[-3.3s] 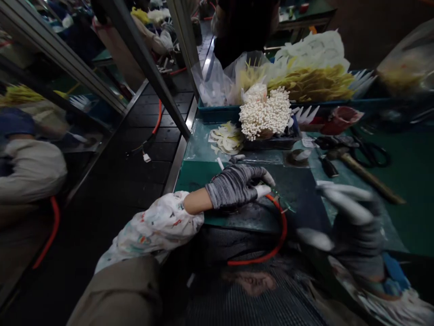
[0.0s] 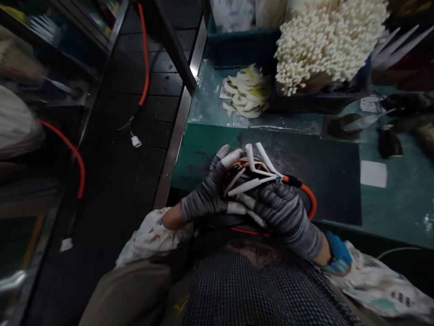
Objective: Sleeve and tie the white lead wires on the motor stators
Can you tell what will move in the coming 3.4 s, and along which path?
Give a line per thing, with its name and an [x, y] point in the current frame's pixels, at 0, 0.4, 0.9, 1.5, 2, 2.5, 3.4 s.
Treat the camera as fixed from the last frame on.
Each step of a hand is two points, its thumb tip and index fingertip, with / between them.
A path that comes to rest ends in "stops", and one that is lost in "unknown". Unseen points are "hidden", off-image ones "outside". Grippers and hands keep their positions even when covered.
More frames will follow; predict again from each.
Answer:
motor stator with white leads and orange cable: [244, 179] [245, 185] [245, 185] [256, 184] [267, 186] stops
left hand: [245, 210]/[243, 155] [249, 220]/[237, 166] [251, 210]/[237, 164] [254, 204]/[260, 162] [263, 208]/[276, 173] [262, 210]/[275, 171] [260, 206]/[272, 167]
right hand: [249, 202]/[237, 196] [252, 211]/[241, 206] [261, 211]/[246, 209] [290, 220]/[280, 212] [271, 205]/[288, 169] [273, 207]/[292, 167] [270, 205]/[275, 178]

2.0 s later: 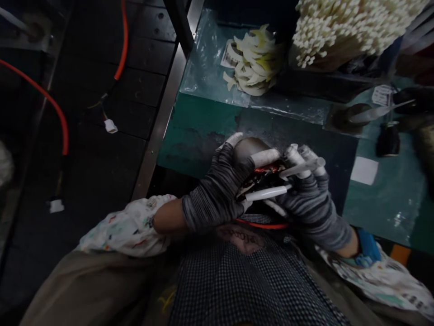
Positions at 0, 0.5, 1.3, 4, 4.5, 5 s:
left hand: [251, 194]/[271, 157] [249, 196]/[270, 155] [249, 192]/[268, 151] [260, 198]/[230, 151] stops
right hand: [260, 192]/[285, 155] [262, 195]/[290, 152] [258, 192]/[270, 164] [297, 206]/[286, 183] [309, 215]/[278, 202] [308, 219]/[278, 206]

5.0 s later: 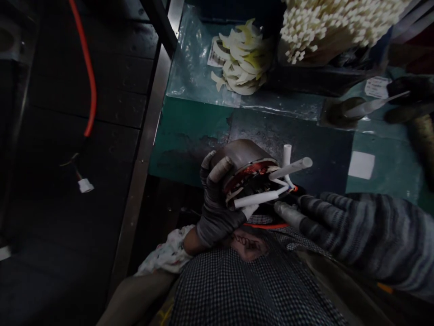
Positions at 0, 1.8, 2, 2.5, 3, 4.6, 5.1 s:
motor stator with white leads and orange cable: [247, 176] [265, 170] [264, 169] [256, 169] [240, 143] [244, 144] [244, 146]
curved green circuit board: hidden [253, 195] [252, 194] [249, 193] [240, 165] [253, 158] [254, 159]
thin white cable tie: hidden hidden hidden hidden hidden [333, 182] [260, 192]
left hand: [260, 204]/[224, 158] [263, 194]/[247, 146] [262, 195]/[245, 148] [261, 192]/[243, 147] [242, 167]/[237, 107] [253, 171]/[246, 165] [251, 172]/[245, 165]
right hand: [309, 224]/[277, 211] [279, 181]/[277, 176] [276, 180]/[272, 175] [268, 178]/[275, 154] [249, 152]/[251, 133] outside [286, 227]/[261, 214]

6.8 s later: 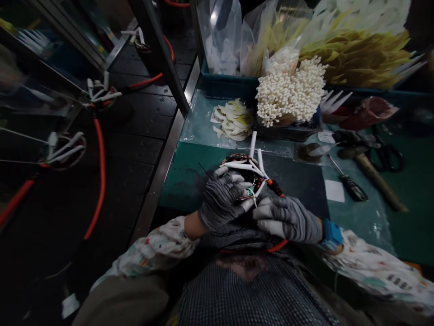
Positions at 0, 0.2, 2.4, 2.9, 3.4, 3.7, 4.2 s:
curved green circuit board: [250, 191] hidden [254, 181] [254, 182] [254, 182] [255, 182] hidden
thin white cable tie: hidden hidden [265, 202] [258, 211] [256, 212] [246, 183] [246, 188]
left hand: [251, 198]/[249, 191] [252, 197]/[249, 192] [246, 198]/[238, 186] [245, 196]/[237, 188] [245, 197]/[238, 188] [242, 196]/[241, 189] [245, 197]/[235, 190]
right hand: [263, 224]/[253, 228] [242, 183]/[237, 185] [304, 207]/[305, 209] [293, 228]/[266, 226] [285, 236]/[261, 228] [248, 200]/[247, 188] [247, 182]/[243, 182]

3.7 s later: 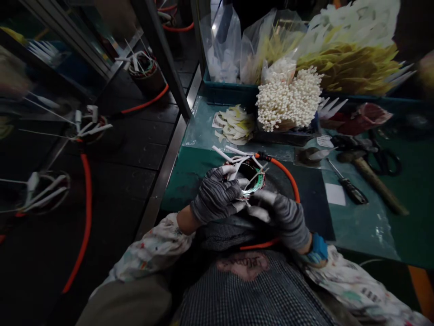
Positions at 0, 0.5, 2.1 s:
thin white cable tie: [248, 187] [249, 192] [253, 199]
left hand: [245, 200]/[243, 192] [247, 200]/[237, 193] [249, 170]/[246, 153]
right hand: [250, 204]/[249, 191] [250, 186]/[245, 185] [308, 149]/[311, 148]

